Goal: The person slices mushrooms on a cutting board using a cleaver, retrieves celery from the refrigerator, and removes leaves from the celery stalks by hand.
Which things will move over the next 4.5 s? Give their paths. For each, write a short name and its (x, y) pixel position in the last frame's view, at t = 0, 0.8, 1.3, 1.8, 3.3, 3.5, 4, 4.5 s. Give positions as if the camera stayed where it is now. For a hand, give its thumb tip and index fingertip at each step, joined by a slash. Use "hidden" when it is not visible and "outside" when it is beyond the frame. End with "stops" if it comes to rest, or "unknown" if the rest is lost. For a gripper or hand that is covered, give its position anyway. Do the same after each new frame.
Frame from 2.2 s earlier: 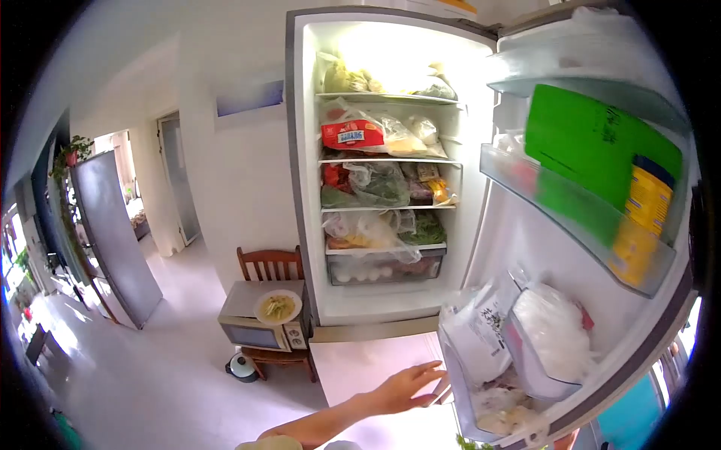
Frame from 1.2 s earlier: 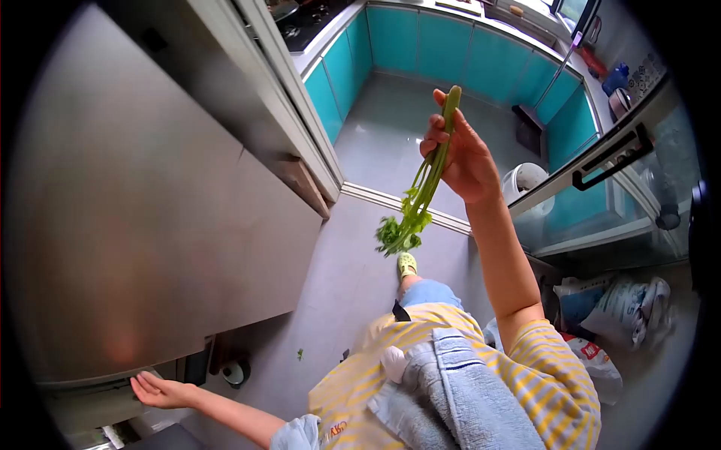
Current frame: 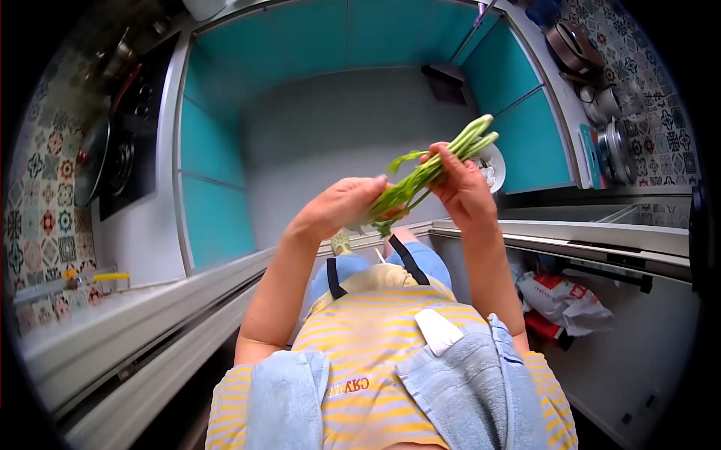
bunch of celery stalks: (428, 172) (498, 39) outside outside outside outside outside outside
left hand: (380, 180)/(400, 194) (451, 47)/(450, 50) outside/(439, 5) outside outside outside outside outside
right hand: (446, 150)/(435, 149) (518, 29)/(511, 31) outside outside outside outside outside outside

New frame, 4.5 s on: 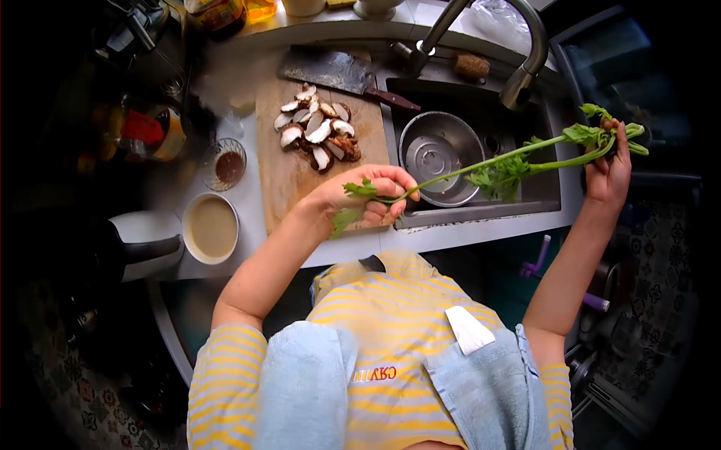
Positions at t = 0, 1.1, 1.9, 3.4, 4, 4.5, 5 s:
bunch of celery stalks: (546, 155) (562, 176) (553, 225) (570, 210) (574, 206) stops
sprig of celery leaves: (355, 202) (365, 208) (284, 84) (292, 82) stops
left hand: (401, 190)/(414, 195) (387, 195)/(392, 204) (266, 57)/(271, 45) (544, 227)/(541, 212) (552, 219)/(550, 223) (543, 225)/(546, 224) (548, 215)/(552, 219)
right hand: (622, 127)/(613, 121) (622, 164)/(616, 158) (614, 229)/(610, 219) (563, 201)/(558, 198) (568, 208)/(562, 197) (582, 209)/(565, 201) (580, 203)/(560, 197)

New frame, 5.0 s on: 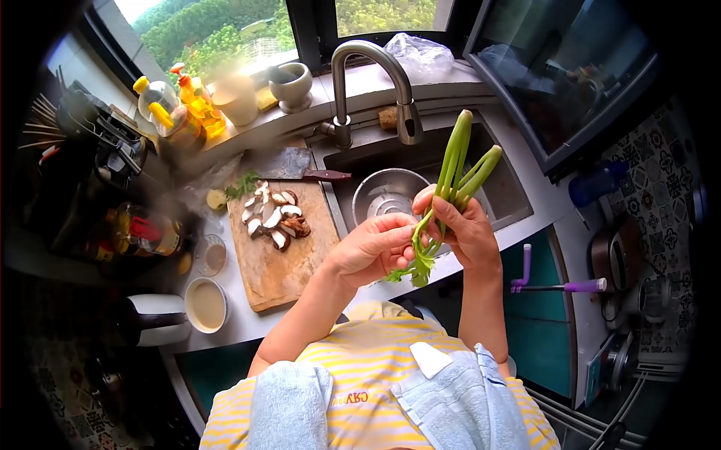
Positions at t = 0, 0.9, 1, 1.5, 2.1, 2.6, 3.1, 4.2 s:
bunch of celery stalks: (444, 202) (471, 195) (469, 196) (470, 194) (477, 195) (475, 197) (440, 214) (482, 206)
left hand: (407, 226)/(416, 228) (423, 226)/(429, 221) (425, 226)/(429, 223) (425, 238)/(437, 240) (431, 232)/(434, 230) (428, 240)/(434, 241) (239, 186)/(242, 183) (405, 252)/(404, 249)
right hand: (438, 200)/(420, 205) (464, 186)/(447, 187) (464, 187)/(447, 186) (465, 185)/(446, 188) (469, 184)/(451, 184) (476, 184)/(458, 182) (492, 175)/(475, 172) (531, 185)/(514, 179)

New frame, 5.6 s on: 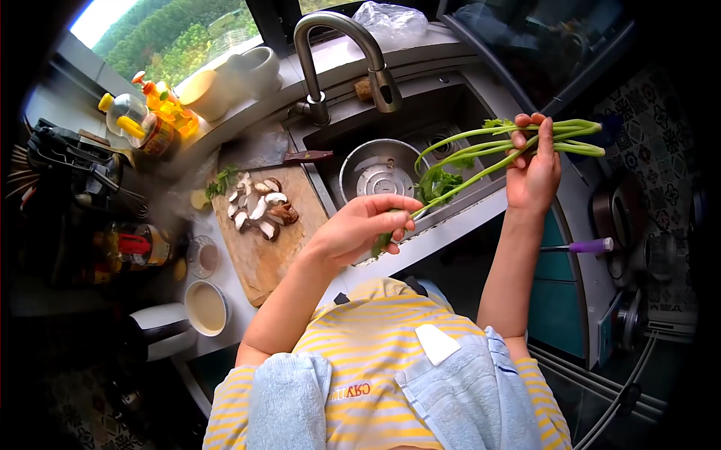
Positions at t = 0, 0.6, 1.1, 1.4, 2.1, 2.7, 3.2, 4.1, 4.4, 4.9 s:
bunch of celery stalks: (490, 155) (488, 144) (489, 144) (497, 142) (465, 164) (449, 153) (459, 163) (478, 157) (494, 154) (492, 149)
left hand: (403, 212)/(418, 207) (394, 238)/(401, 233) (401, 223)/(403, 223) (389, 219)/(397, 219) (215, 156)/(219, 155) (382, 178)/(376, 153) (377, 193)/(392, 211) (409, 234)/(425, 238) (399, 219)/(418, 219) (390, 236)/(398, 233)
right hand: (553, 123)/(533, 116) (551, 110)/(531, 103) (553, 110)/(532, 102) (564, 117)/(544, 109) (538, 126)/(520, 119) (516, 123)/(496, 118) (532, 126)/(512, 123) (544, 113)/(527, 112) (571, 114)/(556, 110) (572, 110)/(558, 106)

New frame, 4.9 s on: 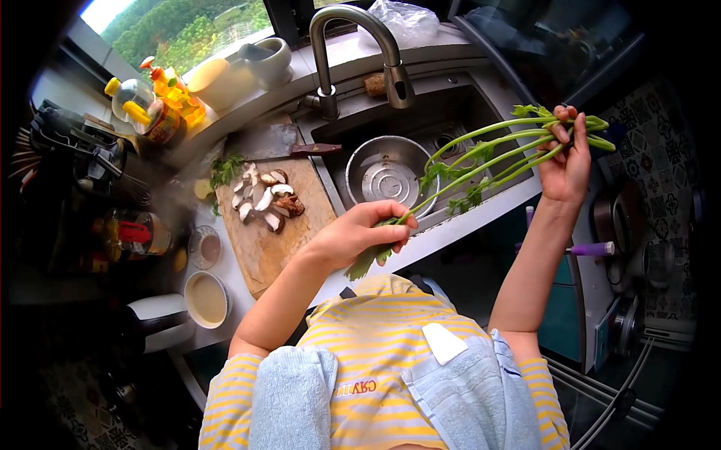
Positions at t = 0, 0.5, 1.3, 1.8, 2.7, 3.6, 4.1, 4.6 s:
bunch of celery stalks: (507, 148) (508, 145) (501, 139) (506, 138) (506, 144) (483, 141) (485, 142) (476, 150)
left hand: (405, 229)/(412, 227) (398, 231)/(410, 233) (394, 229)/(406, 230) (373, 222)/(382, 227) (383, 222)/(387, 222) (291, 212)/(299, 205) (236, 136)/(226, 120) (405, 186)/(411, 174)
right hand: (583, 116)/(570, 111) (583, 108)/(571, 103) (574, 101)/(562, 97) (585, 110)/(573, 105) (582, 113)/(570, 109) (561, 119)/(549, 111) (555, 134)/(539, 124) (560, 134)/(545, 127)

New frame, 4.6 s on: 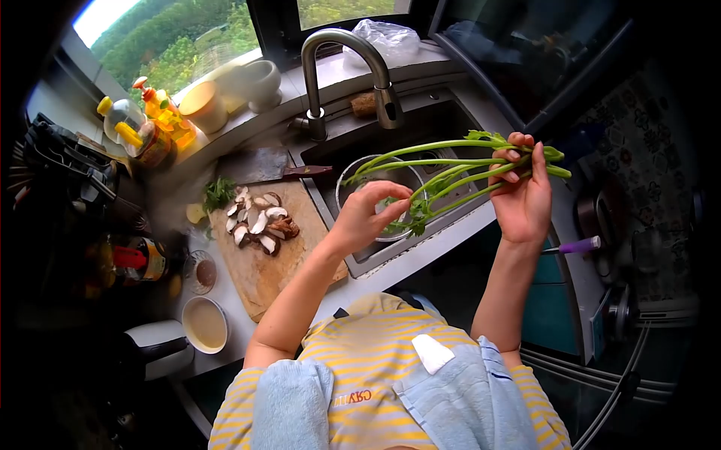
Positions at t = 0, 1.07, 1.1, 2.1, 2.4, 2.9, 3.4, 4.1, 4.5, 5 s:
bunch of celery stalks: (467, 165) (491, 174) (504, 168) (496, 163) (497, 164) (496, 161) (501, 161) (500, 160) (492, 158) (483, 160)
left hand: (403, 203)/(406, 192) (404, 253)/(412, 250) (405, 253)/(412, 249) (405, 246)/(411, 239) (404, 244)/(407, 232) (396, 227)/(399, 223) (409, 251)/(411, 258) (389, 227)/(404, 230) (375, 245)/(381, 246) (278, 215)/(283, 211)
right hand: (542, 145)/(529, 141) (557, 155)/(547, 150) (557, 155)/(547, 150) (565, 152)/(555, 149) (564, 152)/(555, 149) (565, 150)/(556, 145) (565, 145)/(557, 142) (572, 151)/(563, 144) (566, 147)/(557, 140) (560, 150)/(550, 142)

